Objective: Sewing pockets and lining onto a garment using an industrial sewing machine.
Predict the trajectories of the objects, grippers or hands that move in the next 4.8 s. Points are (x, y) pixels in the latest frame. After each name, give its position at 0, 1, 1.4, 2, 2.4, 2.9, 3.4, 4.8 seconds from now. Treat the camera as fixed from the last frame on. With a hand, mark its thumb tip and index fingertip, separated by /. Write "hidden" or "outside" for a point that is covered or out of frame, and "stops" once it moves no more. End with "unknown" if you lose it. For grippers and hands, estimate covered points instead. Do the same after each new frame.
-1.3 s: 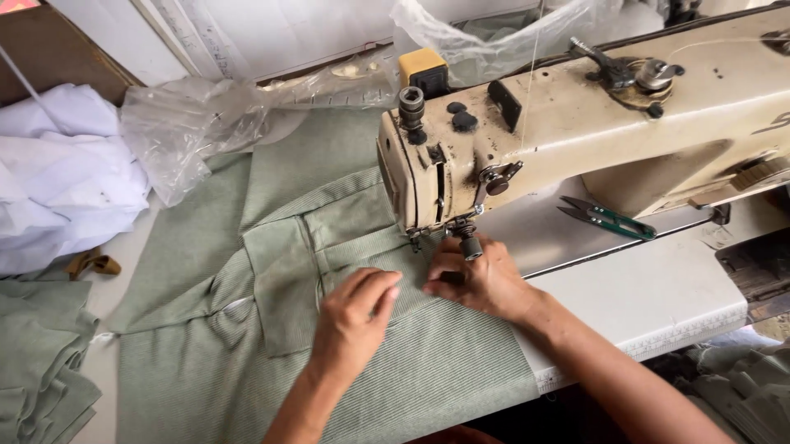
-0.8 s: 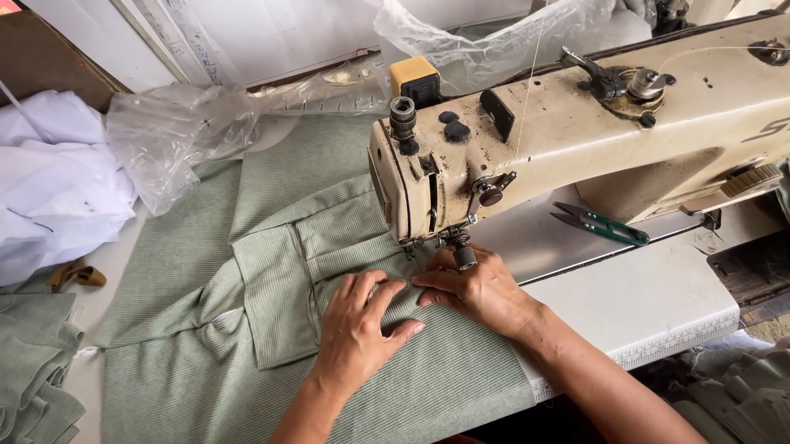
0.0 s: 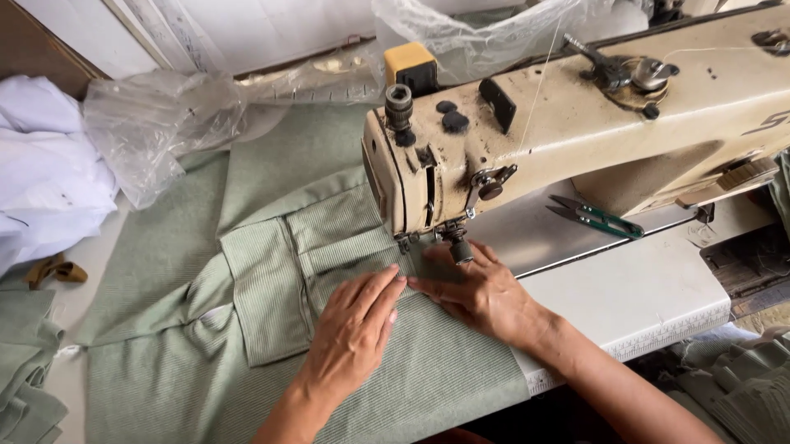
green corduroy garment panel with pocket: (314, 264) (308, 223) (305, 220) (323, 309) (358, 347) (359, 355) (358, 350) (351, 325)
left hand: (387, 313)/(399, 287) (368, 267)/(387, 250) (369, 266)/(386, 246) (355, 367)/(293, 344) (336, 316)/(319, 273) (340, 325)/(337, 297) (435, 342)/(432, 346) (415, 318)/(415, 329)
right hand: (433, 297)/(409, 279) (422, 262)/(425, 248) (430, 261)/(419, 243) (436, 289)/(438, 241) (460, 329)/(457, 268) (448, 342)/(432, 323) (440, 316)/(423, 304) (431, 330)/(426, 318)

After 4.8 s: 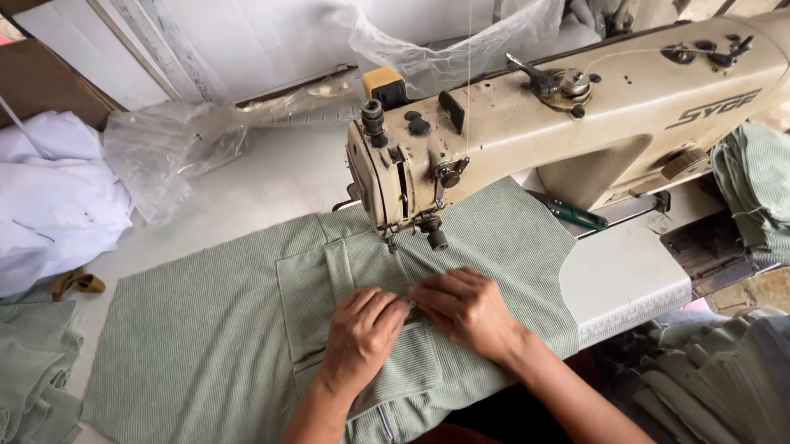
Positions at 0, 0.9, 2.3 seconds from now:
green corduroy garment panel with pocket: (346, 313) (342, 295) (325, 263)
left hand: (403, 306)/(403, 315) (392, 288)/(401, 282) (376, 290)/(386, 254)
right hand: (417, 314)/(412, 304) (420, 302)/(409, 287) (414, 292)/(395, 267)

